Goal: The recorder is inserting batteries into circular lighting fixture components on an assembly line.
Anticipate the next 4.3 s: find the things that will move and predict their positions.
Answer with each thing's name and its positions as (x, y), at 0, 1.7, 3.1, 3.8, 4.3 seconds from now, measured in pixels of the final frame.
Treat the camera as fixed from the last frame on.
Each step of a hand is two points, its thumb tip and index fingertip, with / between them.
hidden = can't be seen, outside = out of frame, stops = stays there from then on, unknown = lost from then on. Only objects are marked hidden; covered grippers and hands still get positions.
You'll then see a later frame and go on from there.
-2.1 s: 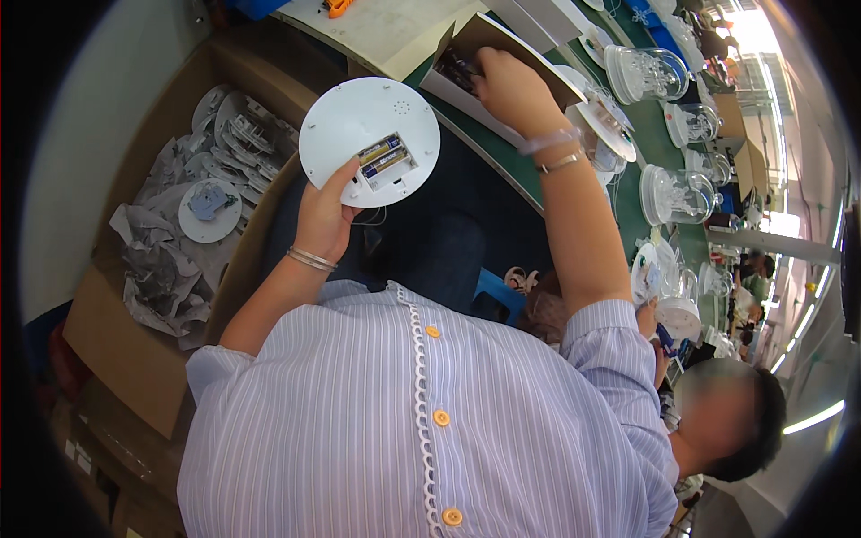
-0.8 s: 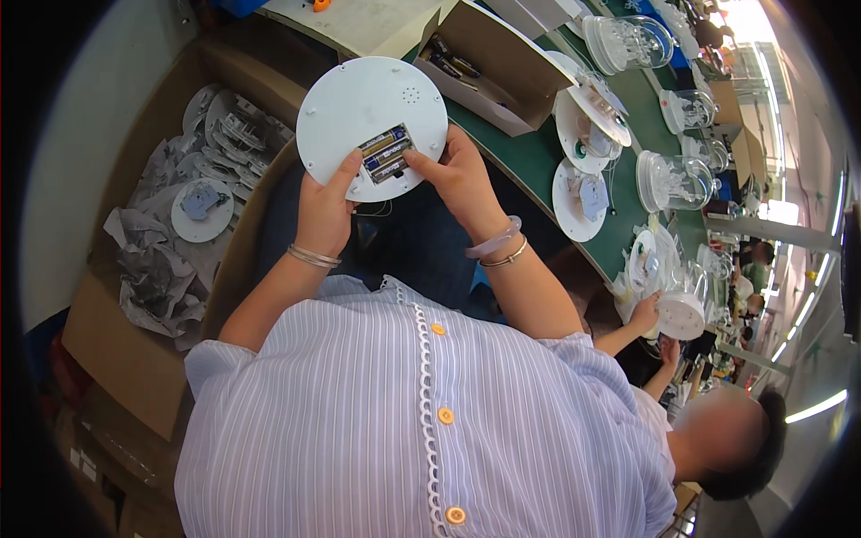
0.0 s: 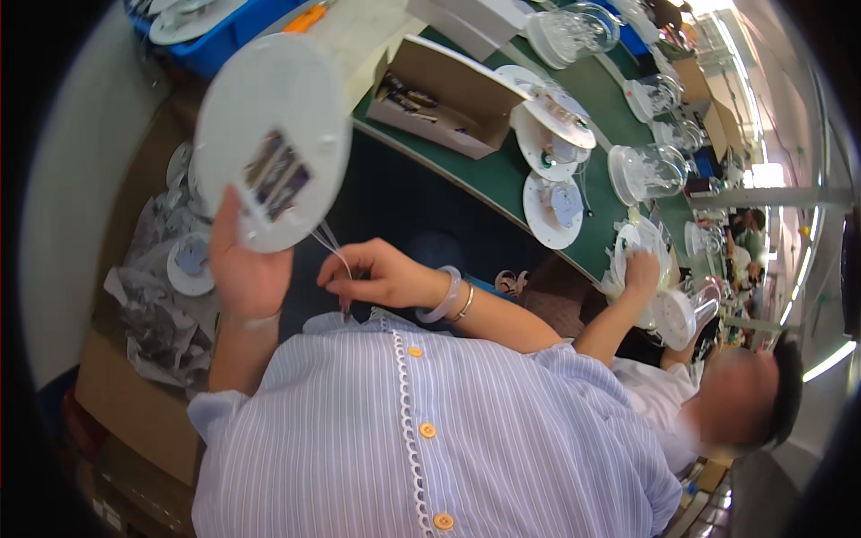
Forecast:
white round lamp base: (273, 141) (313, 196) (590, 179) (614, 127) (614, 127)
left hand: (222, 196)/(246, 157) (237, 244)/(205, 230) (235, 206)/(225, 185) (227, 253)/(222, 242) (186, 261)/(179, 273)
right hand: (338, 292)/(325, 280) (398, 262)/(375, 215) (601, 205)/(586, 194) (468, 119)/(463, 109) (468, 120)/(463, 112)

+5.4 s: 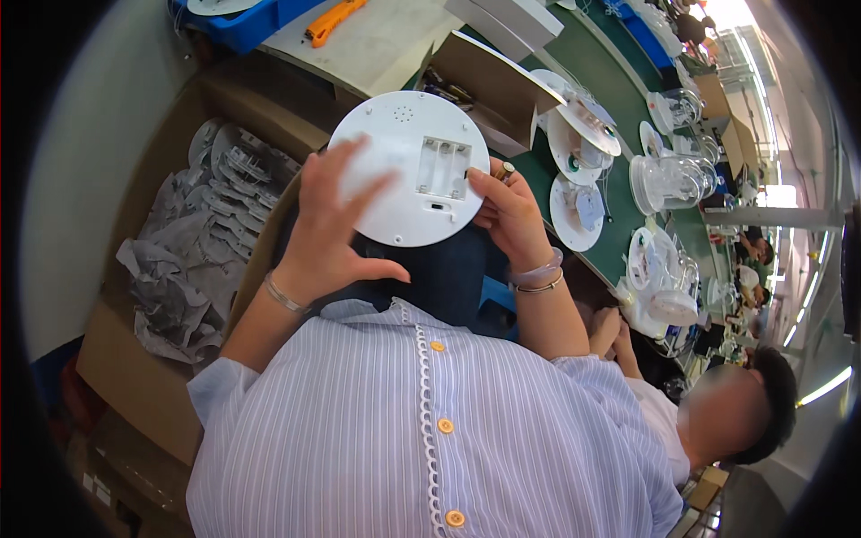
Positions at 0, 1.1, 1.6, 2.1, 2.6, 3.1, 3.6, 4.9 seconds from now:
white round lamp base: (408, 168) (417, 187) (425, 203) (429, 203) (397, 178) (381, 175) stops
blue and gold battery: (503, 171) (482, 172) (473, 177) (470, 184) (436, 153) (418, 146) (419, 137) (416, 144)
blue and gold battery: hidden hidden hidden hidden hidden hidden (430, 156) (405, 152)
left hand: (390, 239)/(382, 171) (389, 218)/(393, 193) (400, 233)/(402, 205) unknown
right hand: (476, 174)/(466, 179) (478, 182)/(488, 167) (459, 185)/(469, 165) (469, 163)/(471, 156) (471, 105)/(472, 94) (458, 93)/(457, 82) (419, 167)/(432, 148) (415, 169)/(437, 134)

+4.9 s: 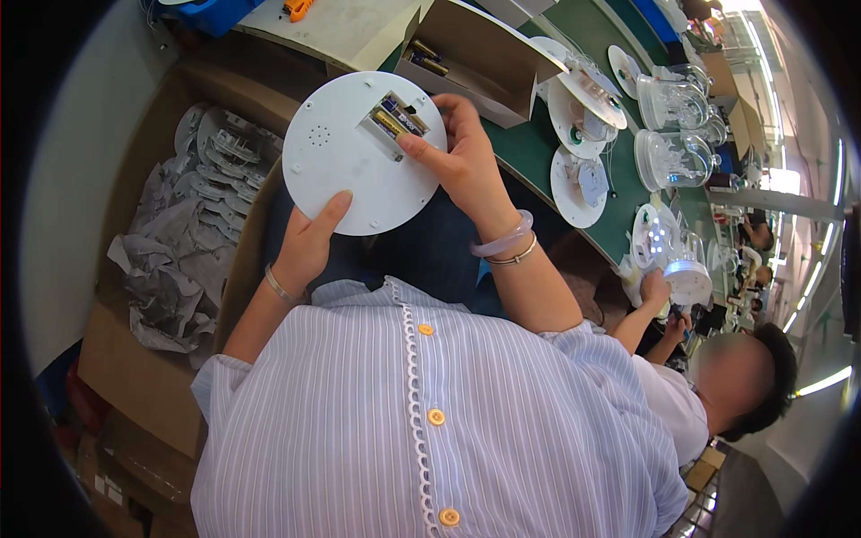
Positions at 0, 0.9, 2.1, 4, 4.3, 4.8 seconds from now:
blue and gold battery: (402, 116) (431, 128) (426, 110) (382, 115) (384, 117) (401, 118)
blue and gold battery: (390, 125) (419, 141) (424, 138) (374, 126) (377, 126) (391, 128)
blue and gold battery: hidden hidden hidden hidden (407, 75) (380, 137)
left hand: (342, 194)/(348, 168) (352, 219)/(356, 181) (345, 202)/(358, 171) (329, 181)/(338, 159) (334, 181)/(343, 159) (347, 188)/(353, 163)
right hand: (400, 143)/(426, 104) (432, 163)/(452, 110) (437, 168)/(459, 154) (449, 69)/(457, 60) (416, 100)/(418, 82) (405, 147)/(428, 105)

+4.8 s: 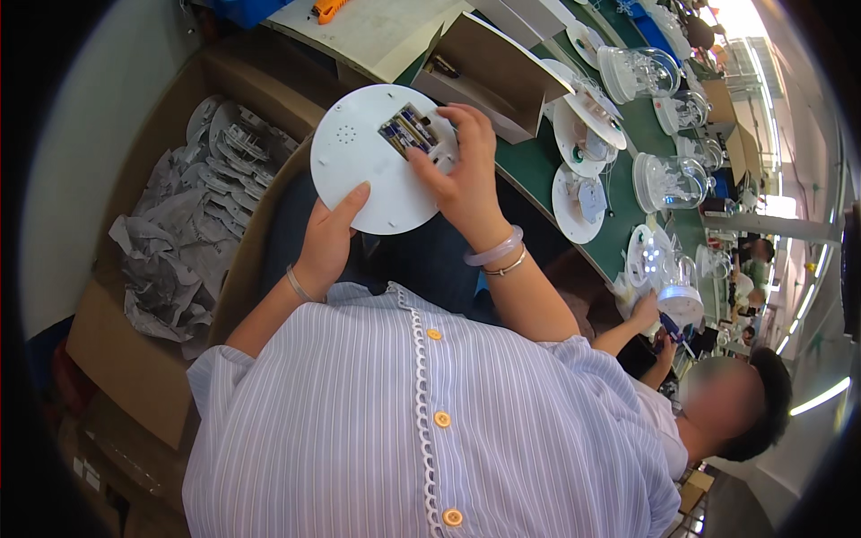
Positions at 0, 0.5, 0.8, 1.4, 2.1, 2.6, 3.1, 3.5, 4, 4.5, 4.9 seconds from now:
white round lamp base: (383, 159) (389, 187) (393, 196) (405, 186) (272, 161) (200, 220) (188, 398) (183, 305) (419, 179) (662, 132) (628, 161)
blue and gold battery: (418, 125) (412, 147) (407, 161) (417, 141) hidden hidden hidden hidden hidden hidden hidden
blue and gold battery: (408, 133) (404, 161) (401, 176) (413, 157) hidden hidden hidden hidden hidden hidden hidden
blue and gold battery: (397, 141) (396, 174) (397, 189) (408, 172) hidden hidden hidden hidden hidden hidden hidden
left hand: (361, 187)/(367, 165) (353, 172)/(353, 142) (378, 185)/(370, 164) (373, 184)/(375, 163) (259, 161)/(329, 144) (186, 230)/(253, 160) (124, 365)/(164, 237) (185, 305)/(205, 195) (355, 181)/(346, 146) (343, 175)/(327, 113) (319, 166)/(298, 110)
right hand: (420, 152)/(444, 115) (439, 186)/(427, 177) (435, 197)/(429, 185) (461, 173)/(445, 164) (413, 239)/(400, 248) (399, 244)/(395, 264) (330, 289)/(335, 277) (333, 254)/(324, 217) (492, 182)/(450, 218) (668, 178)/(654, 169) (631, 187)/(625, 178)

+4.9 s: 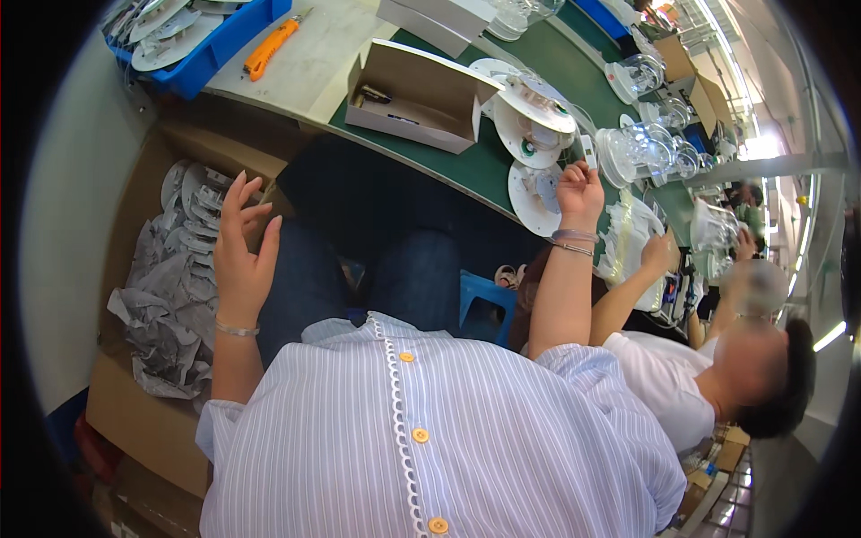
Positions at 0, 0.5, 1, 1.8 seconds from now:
blue and gold battery: (375, 94) (375, 94) (407, 90) (477, 138)
left hand: (273, 220)/(242, 173) (205, 226)/(194, 205) (208, 290)/(197, 275) (252, 249)/(258, 241)
right hand: (595, 167)/(586, 159) (556, 126)/(538, 119) (403, 102)/(407, 89) (500, 151)/(502, 143)

